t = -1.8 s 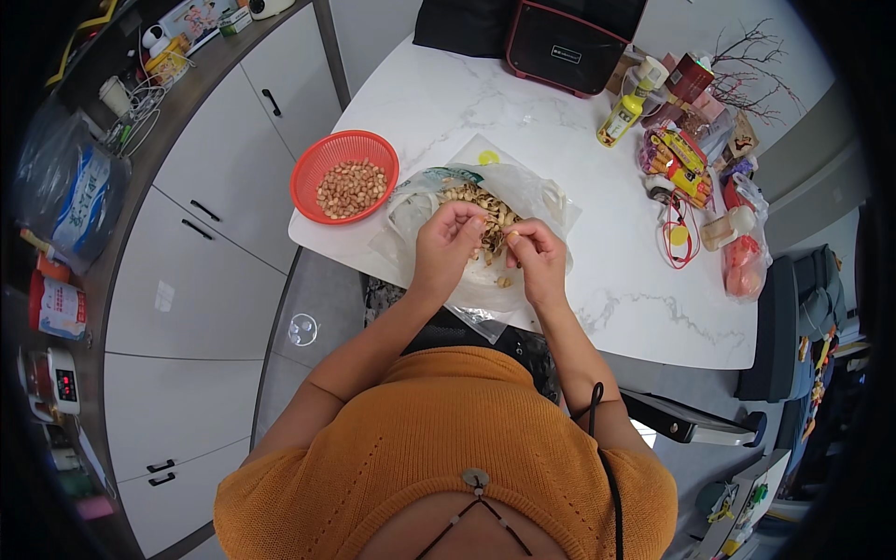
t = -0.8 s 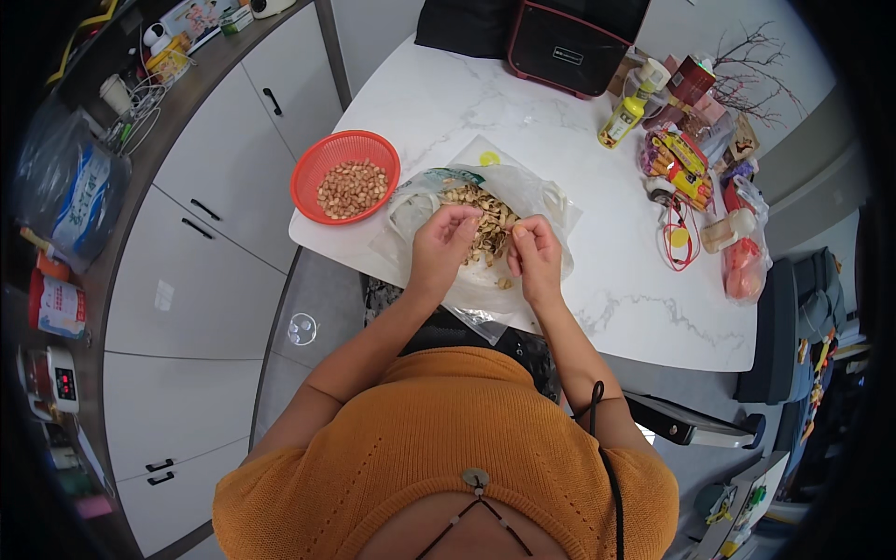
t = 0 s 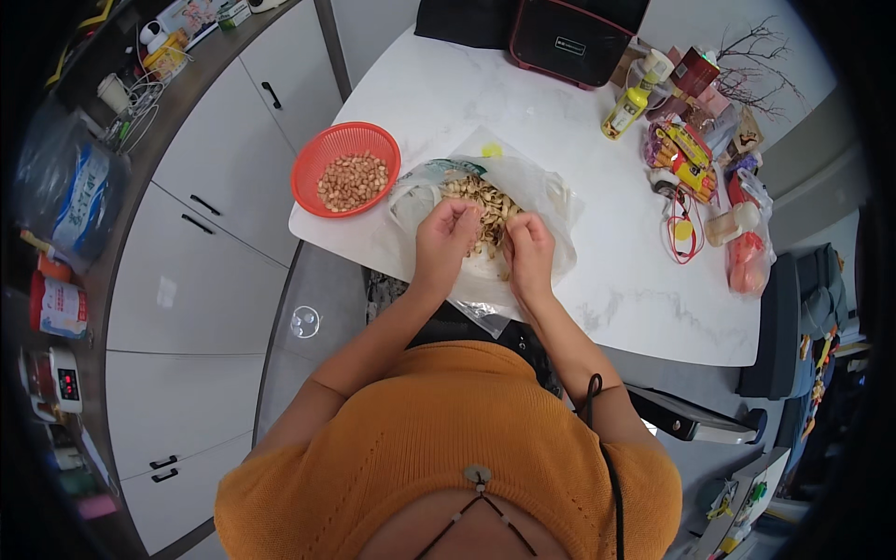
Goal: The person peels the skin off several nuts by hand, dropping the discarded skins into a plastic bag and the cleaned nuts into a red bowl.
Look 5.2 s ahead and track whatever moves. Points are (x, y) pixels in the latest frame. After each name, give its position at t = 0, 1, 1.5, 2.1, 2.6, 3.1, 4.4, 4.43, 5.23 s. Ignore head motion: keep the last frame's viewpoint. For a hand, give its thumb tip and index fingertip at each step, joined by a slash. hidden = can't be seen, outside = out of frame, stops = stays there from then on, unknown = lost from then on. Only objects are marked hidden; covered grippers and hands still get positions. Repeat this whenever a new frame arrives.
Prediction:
peanut: (511, 220) (500, 225) (496, 224) (494, 225) (485, 214) (472, 229) (382, 170) (390, 171) (460, 204)
left hand: (474, 216)/(481, 216) (488, 226)/(492, 216) (488, 225)/(488, 220) (486, 224)/(487, 223) (475, 214)/(485, 210) (476, 210)/(482, 195) (376, 151)/(384, 137) (385, 152)/(392, 137) (459, 180)/(471, 173)
right hand: (511, 223)/(508, 230) (502, 233)/(498, 233) (495, 233)/(491, 233) (496, 231)/(495, 226) (488, 219)/(487, 214) (501, 213)/(501, 204) (501, 272)/(505, 268) (501, 270)/(504, 265) (501, 264)/(500, 259)

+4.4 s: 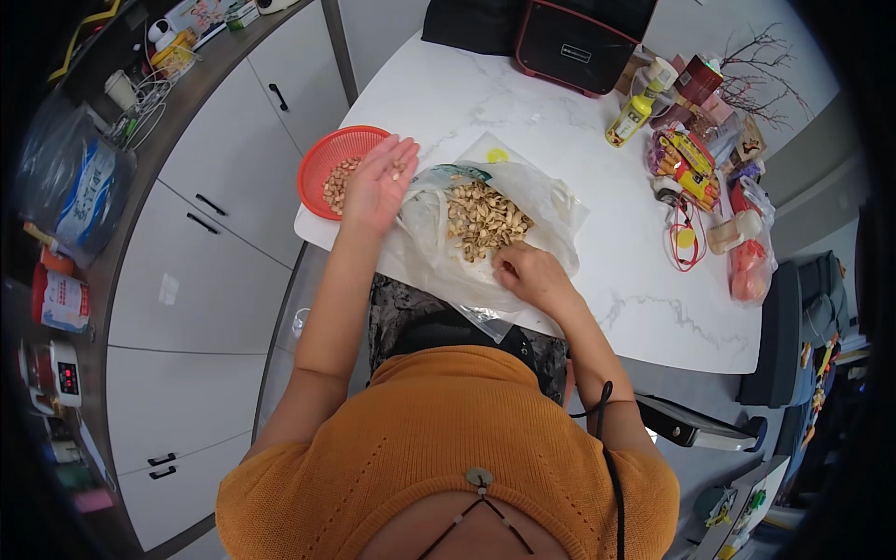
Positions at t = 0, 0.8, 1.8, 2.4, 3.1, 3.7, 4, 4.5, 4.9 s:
peanut: (395, 172) (465, 205) (468, 202) (469, 205) (473, 204) hidden hidden hidden hidden
left hand: (391, 153)/(398, 138) (464, 182)/(475, 175) (455, 176)/(469, 164) (467, 188)/(469, 163) (470, 205)/(469, 164) (477, 203)/(491, 183) (475, 199)/(489, 186) (350, 152)/(358, 134) (413, 174)/(420, 157)
right hand: (504, 272)/(507, 267) (504, 266)/(503, 261) (505, 263)/(504, 258) (505, 262)/(504, 258) (504, 263)/(504, 259) (505, 264)/(504, 259) (505, 265)/(504, 260) (508, 247)/(499, 236) (515, 235)/(508, 221)

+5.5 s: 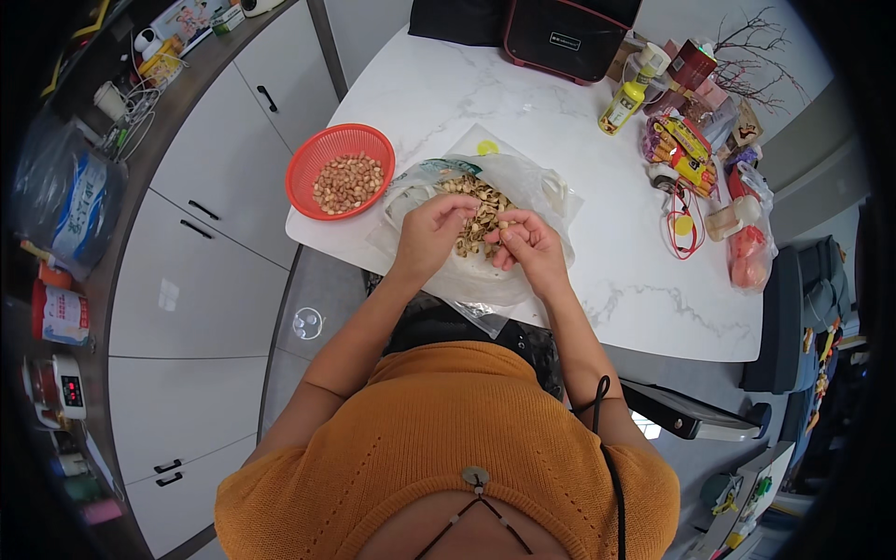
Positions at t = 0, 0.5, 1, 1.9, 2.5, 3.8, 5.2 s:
left hand: (463, 214)/(474, 204) (467, 217)/(479, 207) (472, 218)/(483, 206) (488, 226)/(491, 233) (478, 215)/(489, 226) (343, 161)/(345, 157) (466, 222)/(473, 214)
right hand: (506, 230)/(499, 220) (509, 232)/(512, 231) (509, 231)/(509, 228) (497, 235)/(506, 234) (494, 228)/(493, 216) (505, 257)/(503, 249) (517, 221)/(508, 212)

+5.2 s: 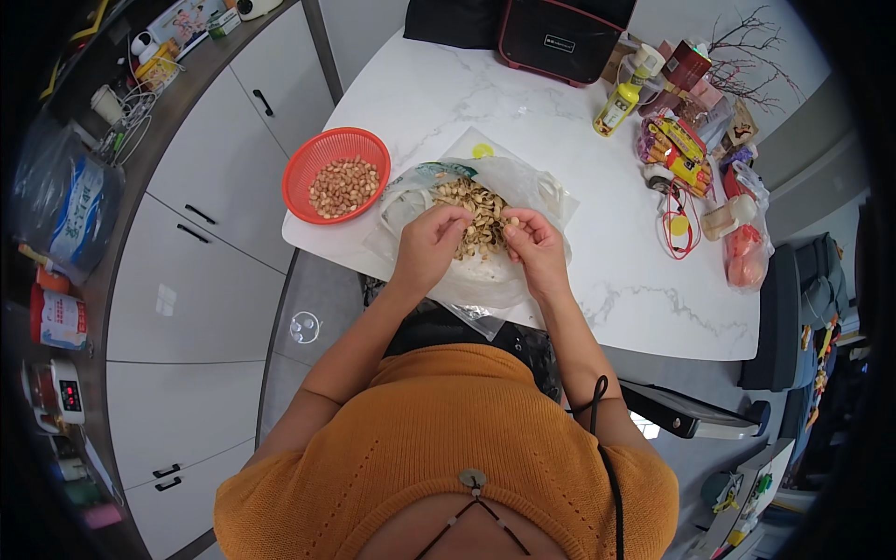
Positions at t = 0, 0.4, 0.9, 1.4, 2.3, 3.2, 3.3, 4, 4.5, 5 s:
peanut: (514, 221) (514, 223) (504, 226) (499, 230) (491, 229) (494, 225) (496, 226) (496, 225) (492, 227) hidden
left hand: (462, 225)/(469, 216) (462, 225)/(469, 217) (463, 224)/(471, 217) (485, 231)/(486, 239) (481, 227)/(491, 240) (484, 226)/(492, 223) (485, 226)/(495, 225) (482, 224)/(495, 229) (481, 220)/(492, 224) (453, 197)/(470, 190)
right hand: (512, 224)/(503, 214) (514, 226)/(502, 236) (503, 230)/(495, 238) (500, 236)/(499, 221) (493, 233)/(488, 214) (500, 231)/(500, 220) (501, 231)/(502, 221) (495, 231)/(497, 222) (494, 233)/(494, 222) (507, 229)/(506, 215)

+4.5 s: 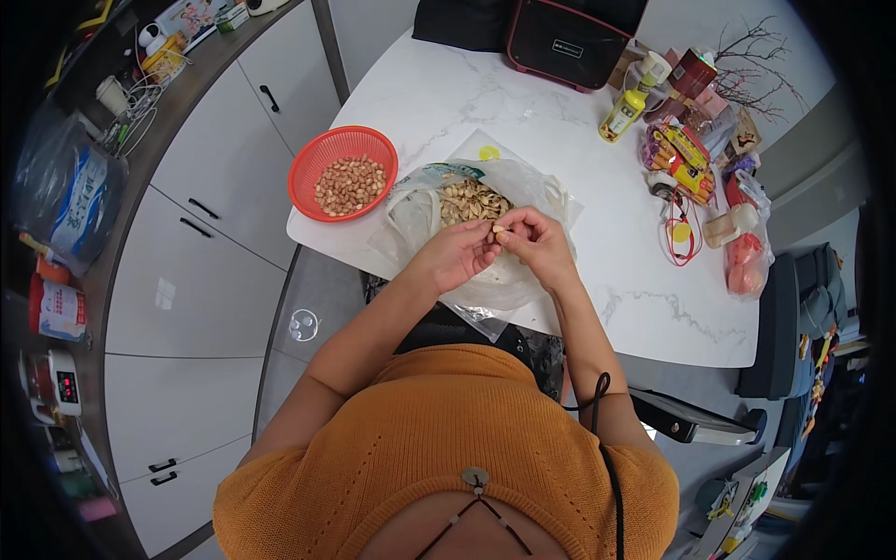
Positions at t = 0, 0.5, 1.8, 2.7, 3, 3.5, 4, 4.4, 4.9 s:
red plastic basket: (343, 174) (343, 174) (343, 174) (343, 174) (343, 174) (343, 174) (343, 174) (340, 170) (332, 156)
white plastic bag of shells: (482, 217) (482, 217) (479, 231) (505, 185) (501, 194) (507, 196) (503, 197) (503, 197) (493, 197)
left hand: (486, 222)/(498, 227) (460, 198)/(476, 192) (446, 282)/(459, 265) (446, 188)/(456, 186) (451, 196)/(463, 193) (475, 209)/(492, 198) (356, 236)/(359, 220) (317, 204)/(307, 205) (300, 195)/(289, 191)
right hand: (500, 235)/(500, 225) (512, 231)/(511, 218) (496, 276)/(494, 264) (534, 214)/(540, 209) (555, 219)/(554, 204) (548, 290)/(546, 278) (525, 311)/(531, 306) (515, 295)/(517, 289) (508, 226)/(501, 208)

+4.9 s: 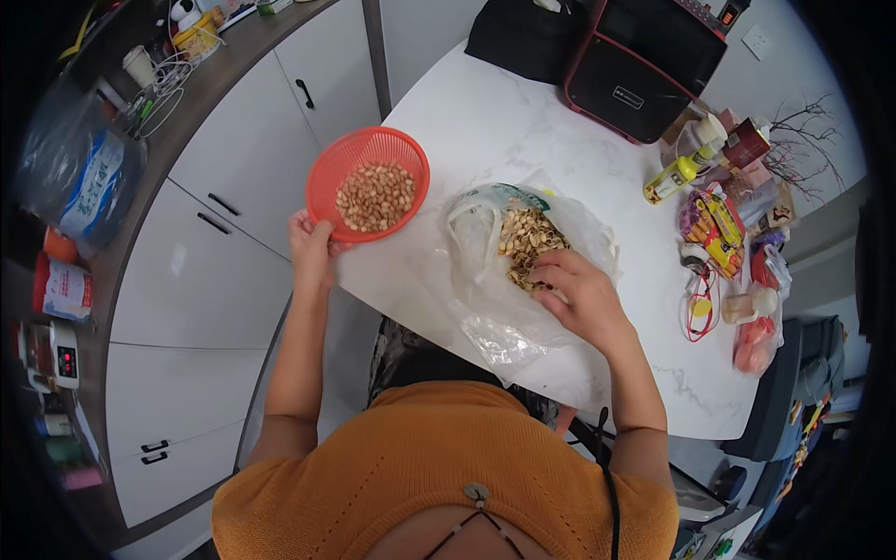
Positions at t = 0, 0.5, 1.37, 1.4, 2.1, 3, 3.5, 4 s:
red plastic basket: (368, 183) (375, 123) (434, 151) (436, 154) (456, 110) (454, 127) (426, 147) (404, 191)
white plastic bag of shells: (529, 252) (560, 239) (589, 253) stops
left hand: (329, 218)/(317, 210) (337, 150)/(323, 145) (387, 169)/(376, 160) (390, 171)/(380, 162) (422, 121)/(406, 118) (406, 147)/(399, 138) (379, 171)/(373, 159) (352, 211)/(342, 199)
right hand: (541, 297)/(538, 279) (532, 275)/(513, 255) (558, 314)/(545, 291) (557, 314)/(544, 291) (550, 314)/(540, 295) (537, 343)/(531, 324) (542, 333)/(537, 311) (540, 288)/(535, 267)

